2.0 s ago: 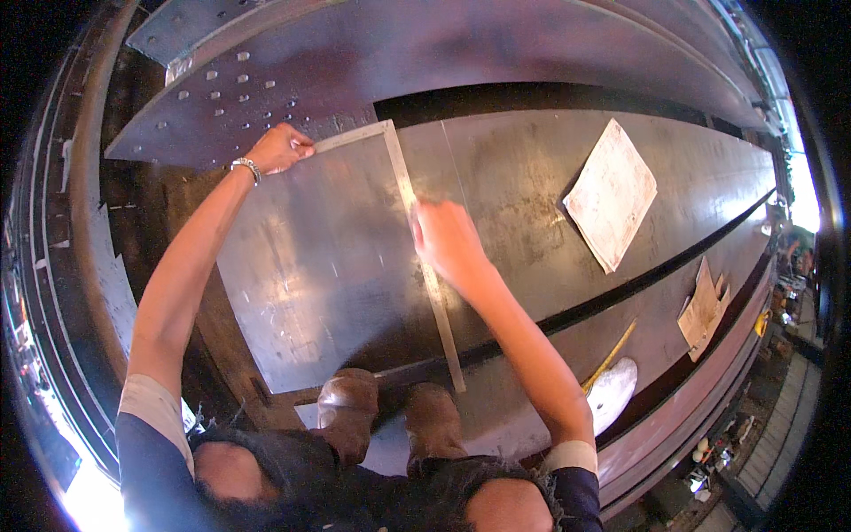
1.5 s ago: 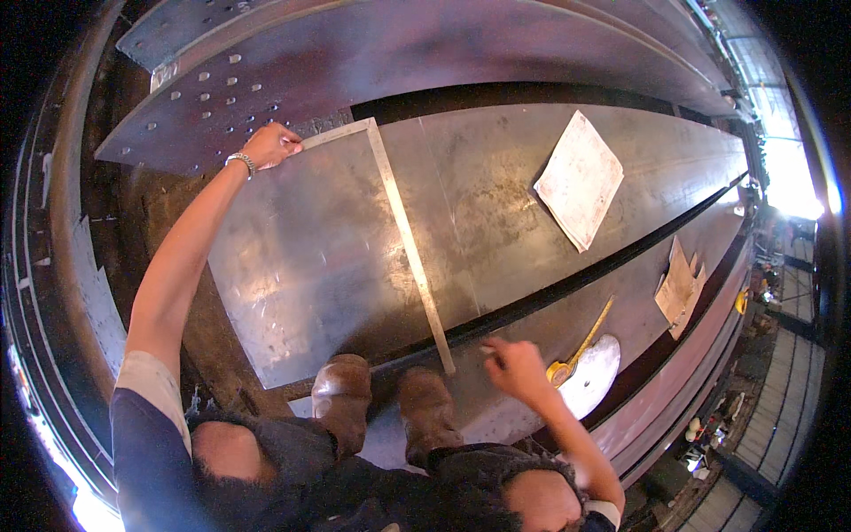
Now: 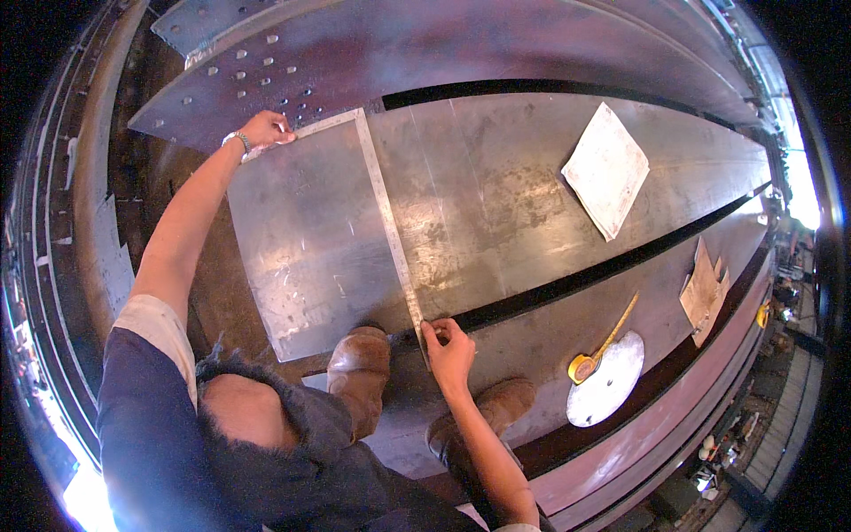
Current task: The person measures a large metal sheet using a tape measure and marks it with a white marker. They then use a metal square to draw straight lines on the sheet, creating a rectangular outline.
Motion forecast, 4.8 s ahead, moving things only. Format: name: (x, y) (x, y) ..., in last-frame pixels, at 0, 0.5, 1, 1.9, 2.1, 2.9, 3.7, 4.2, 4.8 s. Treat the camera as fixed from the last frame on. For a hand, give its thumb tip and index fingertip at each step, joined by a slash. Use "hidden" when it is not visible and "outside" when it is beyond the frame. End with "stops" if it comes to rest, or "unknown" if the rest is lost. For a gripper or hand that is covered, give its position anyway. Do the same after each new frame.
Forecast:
L-shaped metal square: (386, 213) (386, 215) (384, 215) (396, 210) (396, 211) (400, 216) (357, 213) (334, 208) (371, 235)
white chalk marker: hidden hidden (465, 263) (368, 117) (373, 118) hidden (422, 312) (406, 216) (403, 266)
left hand: (293, 139)/(283, 136) (291, 138)/(282, 137) (292, 142)/(282, 139) (302, 146)/(292, 142) (302, 145)/(291, 142) (298, 138)/(288, 135) (247, 123)/(240, 121) (210, 146)/(210, 138) (277, 160)/(272, 151)
right hand: (427, 323)/(436, 328) (427, 325)/(437, 329) (472, 273)/(479, 261) (372, 129)/(378, 121) (376, 131)/(380, 123) (444, 349)/(443, 339) (417, 318)/(422, 308) (431, 215)/(422, 214) (411, 279)/(414, 262)

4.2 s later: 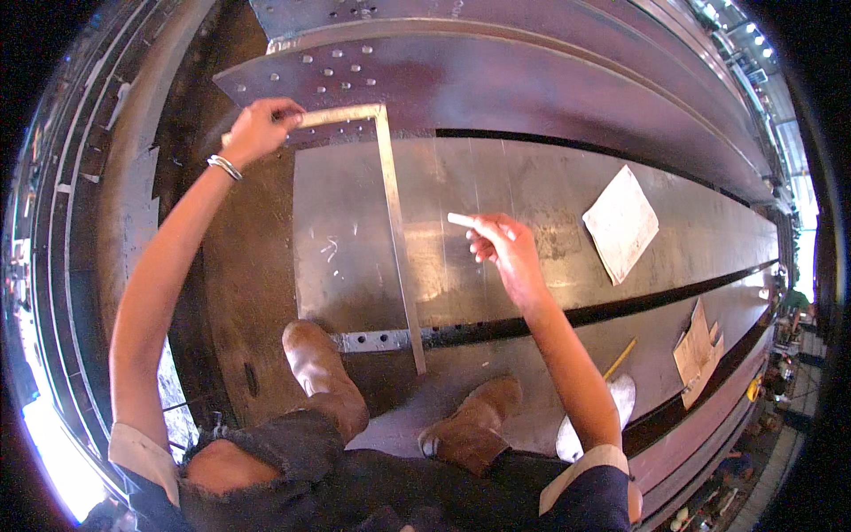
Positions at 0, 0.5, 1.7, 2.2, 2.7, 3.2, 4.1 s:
L-shaped metal square: (394, 206) (412, 244) (401, 227) stops
white chalk marker: (461, 221) (446, 266) (428, 321) (432, 316) (427, 352) (416, 358) (415, 351)
left hand: (303, 120)/(303, 114) (345, 156)/(342, 148) (334, 150)/(318, 147) (328, 148)/(303, 149) (323, 152)/(310, 146) (331, 147)/(327, 141) (335, 149)/(322, 148)
right hand: (482, 223)/(474, 222) (451, 278)/(455, 264) (430, 331)/(430, 322) (434, 327)/(434, 320) (421, 355)/(430, 355) (404, 358)/(415, 361) (404, 350)/(413, 354)

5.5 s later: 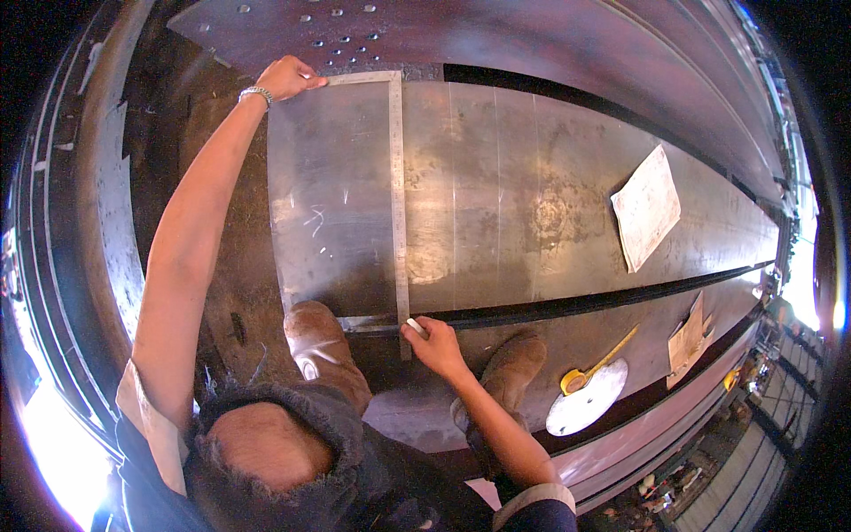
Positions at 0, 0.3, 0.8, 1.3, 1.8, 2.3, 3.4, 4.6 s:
L-shaped metal square: (398, 189) (398, 189) (394, 187) (396, 188) (400, 188) (405, 186) (410, 188) (351, 187)
white chalk marker: (416, 326) (416, 325) (412, 325) (414, 325) (428, 321) (426, 109) hidden hidden
left hand: (326, 85)/(311, 82) (328, 82)/(313, 81) (322, 83)/(309, 81) (323, 83)/(307, 81) (329, 83)/(315, 80) (327, 86)/(315, 86) (333, 86)/(320, 81) (254, 56)/(246, 56)
right hand: (404, 327)/(412, 326) (404, 327)/(411, 323) (402, 325)/(409, 324) (401, 327)/(409, 324) (422, 324)/(432, 318) (426, 127)/(429, 112) (421, 334)/(422, 314) (377, 338)/(395, 336)

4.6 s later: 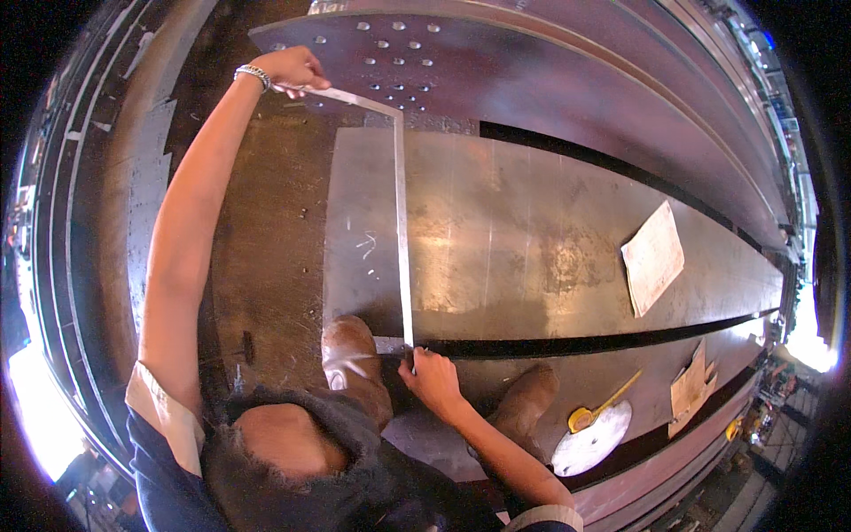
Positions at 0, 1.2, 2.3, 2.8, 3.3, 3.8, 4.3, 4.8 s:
L-shaped metal square: (402, 219) (392, 226) (372, 226) (410, 228) (407, 217) stops
white chalk marker: hidden (505, 226) (116, 364) (313, 376) (370, 354) (379, 355) stops
left hand: (329, 87)/(318, 86) (494, 116)/(488, 107) (121, 372)/(131, 360) (318, 383)/(320, 386) (386, 361)/(367, 361) (390, 370)/(377, 364) (394, 368)/(381, 363) (397, 369)/(382, 364)
right hand: (404, 362)/(420, 363) (504, 252)/(505, 228) (427, 131)/(416, 122) (473, 131)/(462, 124) (474, 134)/(479, 131) (480, 133)/(476, 126) (490, 133)/(479, 124) (492, 133)/(479, 125)

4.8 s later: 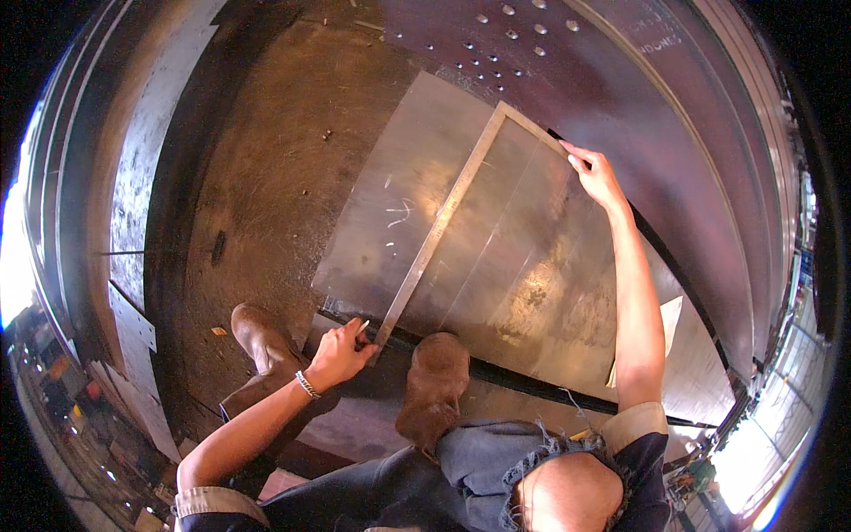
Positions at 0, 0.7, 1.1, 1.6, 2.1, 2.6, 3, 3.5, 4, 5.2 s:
white chalk marker: (363, 327) (360, 326) (358, 327) (346, 276) (428, 154) (487, 109) (488, 113) (478, 134) (429, 227) (338, 335)
left hand: (372, 347)/(359, 337) (369, 347)/(356, 336) (371, 350)/(358, 327) (342, 292)/(341, 273) (417, 162)/(415, 153) (485, 118)/(479, 110) (486, 121)/(484, 113) (472, 142)/(468, 141) (421, 241)/(422, 233) (325, 336)/(324, 329)
right hand: (571, 157)/(562, 142) (570, 157)/(559, 141) (570, 157)/(560, 142) (570, 155)/(559, 141) (565, 157)/(555, 144) (564, 160)/(556, 148) (564, 160)/(554, 149) (565, 160)/(555, 148) (568, 161)/(555, 144) (585, 160)/(577, 152)

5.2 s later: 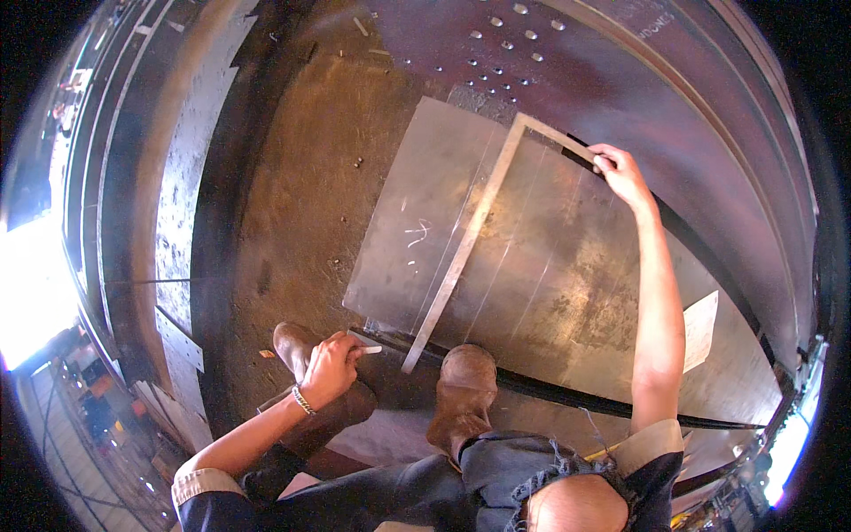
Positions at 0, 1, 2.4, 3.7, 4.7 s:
L-shaped metal square: (479, 218) (423, 205) (422, 206) (424, 206) (428, 202)
white chalk marker: (370, 350) (353, 345) (362, 336) (365, 336) (338, 239)
left hand: (357, 351)/(356, 345) (356, 356)/(350, 348) (359, 347)/(352, 338) (360, 346)/(355, 335) (333, 254)/(327, 249)
right hand: (596, 158)/(588, 152) (540, 138)/(539, 134) (550, 139)/(557, 134) stops

